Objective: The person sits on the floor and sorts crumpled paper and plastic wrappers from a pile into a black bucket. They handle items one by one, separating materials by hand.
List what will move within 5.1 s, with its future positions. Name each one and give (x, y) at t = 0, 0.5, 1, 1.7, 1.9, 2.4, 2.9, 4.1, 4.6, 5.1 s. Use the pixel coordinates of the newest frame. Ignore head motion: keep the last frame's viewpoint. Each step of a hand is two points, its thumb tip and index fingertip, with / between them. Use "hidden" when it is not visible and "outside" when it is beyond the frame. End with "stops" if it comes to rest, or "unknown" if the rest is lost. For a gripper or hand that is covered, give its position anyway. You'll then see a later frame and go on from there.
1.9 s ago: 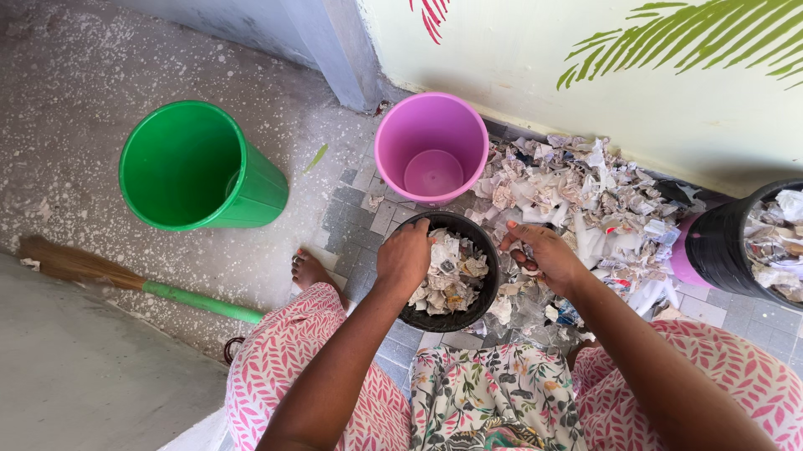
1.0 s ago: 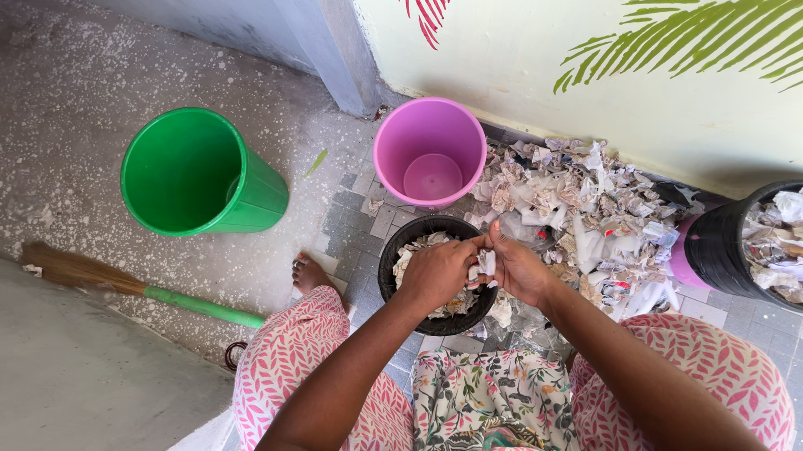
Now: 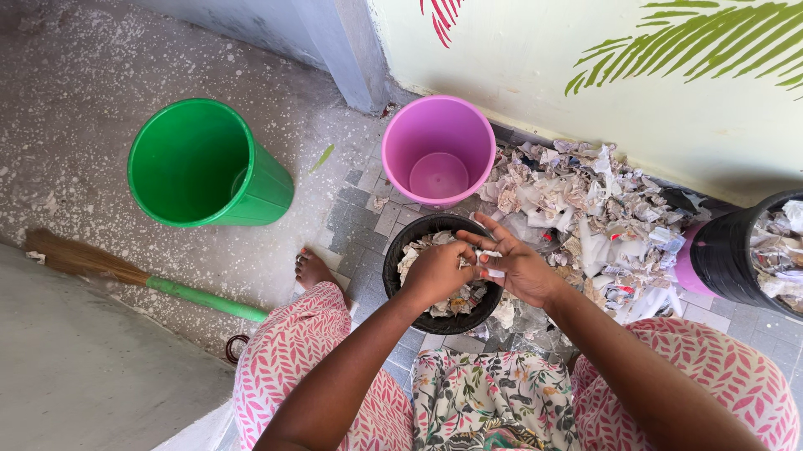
white paper square: (491, 263) (482, 240) (481, 247) (475, 248) (454, 298) stops
left hand: (480, 275)/(469, 266) (466, 241)/(460, 240) (477, 247)/(476, 248) (456, 227)/(456, 236) (439, 220)/(443, 228) (482, 212)/(472, 204) (551, 272)/(547, 226) (544, 405)/(534, 353) (543, 397)/(533, 352) (578, 369)/(556, 300)
right hand: (481, 259)/(474, 214) (487, 251)/(483, 251) (494, 256)/(491, 254) (497, 242)/(489, 246) (491, 261)/(494, 247) (558, 213)/(553, 207) (595, 249)/(611, 242) (611, 255)/(629, 227) (637, 242)/(628, 234) (619, 283)/(606, 266)

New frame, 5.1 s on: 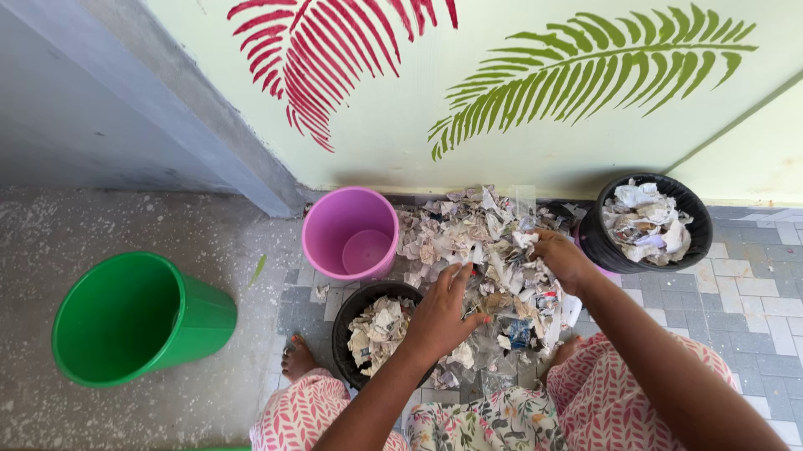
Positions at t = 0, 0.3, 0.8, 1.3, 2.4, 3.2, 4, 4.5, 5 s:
bunch of crumpled paper scraps: (526, 242) (500, 263) (499, 270) (496, 270) (525, 216) (503, 211) (520, 213) (519, 192) (498, 214)
crumpled white paper scrap: hidden hidden hidden hidden hidden (479, 195) (463, 221) (467, 210) (475, 215)
left hand: (487, 319)/(465, 260) (501, 319)/(470, 251) (447, 319)/(442, 306) (471, 272)/(490, 249) (460, 237)/(452, 220) (470, 200)/(471, 190) (459, 211)/(458, 195) (466, 211)/(467, 197) (473, 209)/(469, 206)
right hand: (535, 250)/(525, 236) (513, 269)/(502, 256) (513, 275)/(502, 258) (506, 275)/(497, 262) (531, 206)/(518, 191) (506, 210)/(504, 203) (518, 185)/(527, 196) (505, 205)/(504, 190) (485, 226)/(479, 218)

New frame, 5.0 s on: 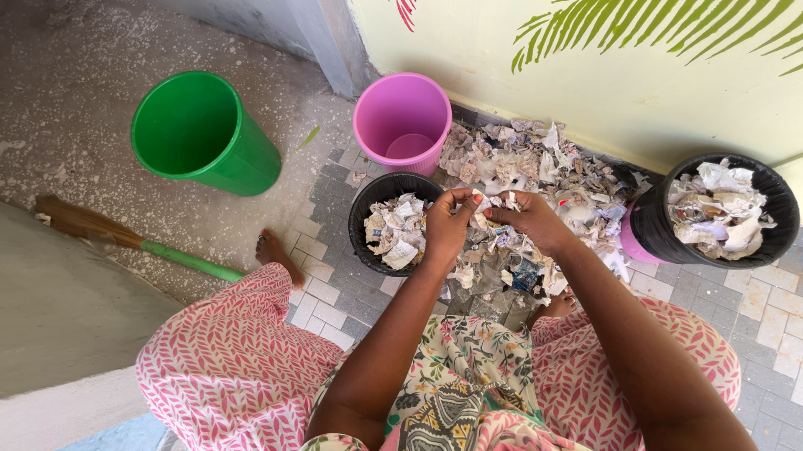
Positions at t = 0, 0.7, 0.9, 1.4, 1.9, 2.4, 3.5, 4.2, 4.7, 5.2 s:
bunch of crumpled paper scraps: (504, 204) (510, 200) (511, 203) (514, 202) (509, 204) (517, 197) (521, 192) (533, 192) (510, 210) (519, 202)
crumpled white paper scrap: (482, 203) (483, 192) (479, 196) (444, 199) (474, 212) (405, 202) hidden hidden hidden hidden
colour-printed paper scrap: hidden hidden hidden hidden hidden hidden (489, 210) (473, 201) (478, 195) (484, 208)
left hand: (479, 197)/(477, 194) (483, 204)/(476, 204) (474, 198)/(477, 202) (441, 197)/(443, 195) (473, 204)/(473, 206) (406, 195)/(394, 193) (481, 206)/(480, 204) (461, 204)/(466, 187) (454, 193)/(471, 190) (469, 204)/(473, 195)
right hand: (489, 214)/(485, 207) (492, 209)/(490, 208) (491, 211)/(492, 210) (497, 208)/(496, 208) (491, 216)/(489, 211) (501, 205)/(500, 205) (506, 197)/(504, 196) (515, 202)/(512, 187) (496, 218)/(494, 203) (508, 213)/(501, 202)

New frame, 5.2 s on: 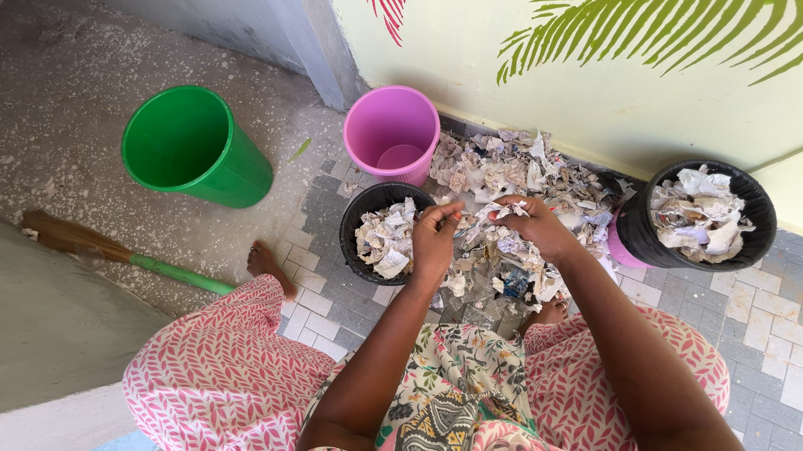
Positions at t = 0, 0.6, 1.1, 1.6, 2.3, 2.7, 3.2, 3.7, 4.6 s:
bunch of crumpled paper scraps: (508, 212) (506, 213) (511, 207) (517, 200) (498, 218) (497, 225) (498, 220) (514, 211) (506, 214)
colour-printed paper scrap: (474, 218) (473, 219) (451, 214) (397, 226) hidden hidden hidden hidden hidden
folded newspaper scrap: hidden hidden hidden hidden (469, 213) (469, 230) (462, 223) (451, 213) (466, 227)
left hand: (460, 214)/(463, 206) (473, 220)/(472, 217) (432, 207)/(433, 207) (384, 203)/(391, 204) (469, 225)/(461, 195) (476, 234)/(466, 202) (461, 231)/(462, 215) (445, 218)/(439, 206) (449, 210)/(453, 211)
right hand: (497, 222)/(490, 213) (490, 224)/(486, 219) (496, 216)/(491, 212) (502, 206)/(500, 203) (479, 230)/(476, 226) (488, 236)/(477, 220) (480, 234)/(478, 204) (501, 224)/(501, 215) (489, 229)/(484, 224)

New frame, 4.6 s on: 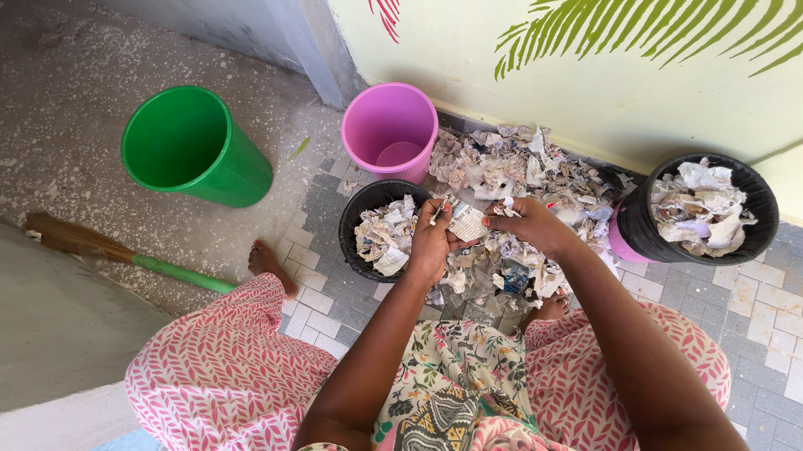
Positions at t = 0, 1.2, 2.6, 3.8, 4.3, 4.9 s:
bunch of crumpled paper scraps: (504, 208) (494, 217) (509, 212) (524, 195) (503, 214) (501, 209)
folded newspaper scrap: (464, 222) (455, 217) (466, 221) (448, 216) (468, 222) (463, 216)
left hand: (446, 205)/(451, 206) (456, 218)/(454, 212) (473, 229)/(470, 215) (454, 208)/(458, 204) (467, 212)/(466, 215) (459, 207)/(456, 208)
right hand: (487, 223)/(483, 218) (474, 232)/(474, 225) (496, 225)/(491, 219) (500, 203)/(503, 200) (482, 230)/(483, 223) (482, 229)/(476, 203)

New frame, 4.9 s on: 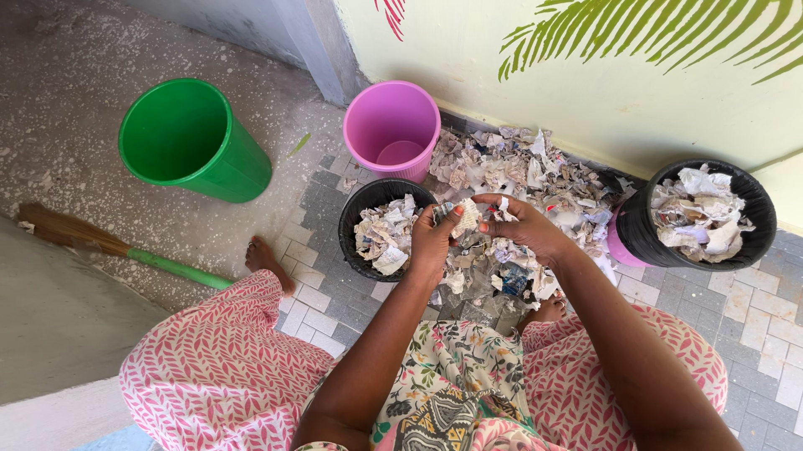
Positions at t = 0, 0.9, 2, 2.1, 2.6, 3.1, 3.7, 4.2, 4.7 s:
bunch of crumpled paper scraps: (502, 210) (498, 210) (514, 220) (511, 221) (514, 205) (516, 204) (507, 210) (518, 203) (505, 212)
folded newspaper scrap: (464, 217) (445, 214) hidden hidden hidden hidden hidden hidden hidden
left hand: (460, 208)/(457, 209) (435, 205)/(432, 209) (502, 232)/(491, 210) (493, 227)/(489, 207) (477, 225)/(474, 210) (470, 222)/(470, 209) (467, 220)/(466, 214) (470, 231)/(467, 211) (478, 219)/(474, 221)
right hand: (483, 231)/(477, 204) (477, 227)/(476, 226) (505, 195)/(502, 207) (505, 192)/(504, 207) (494, 219)/(490, 212) (494, 217)/(489, 213) (487, 228)/(484, 200) (493, 211)/(493, 210) (485, 224)/(484, 220)

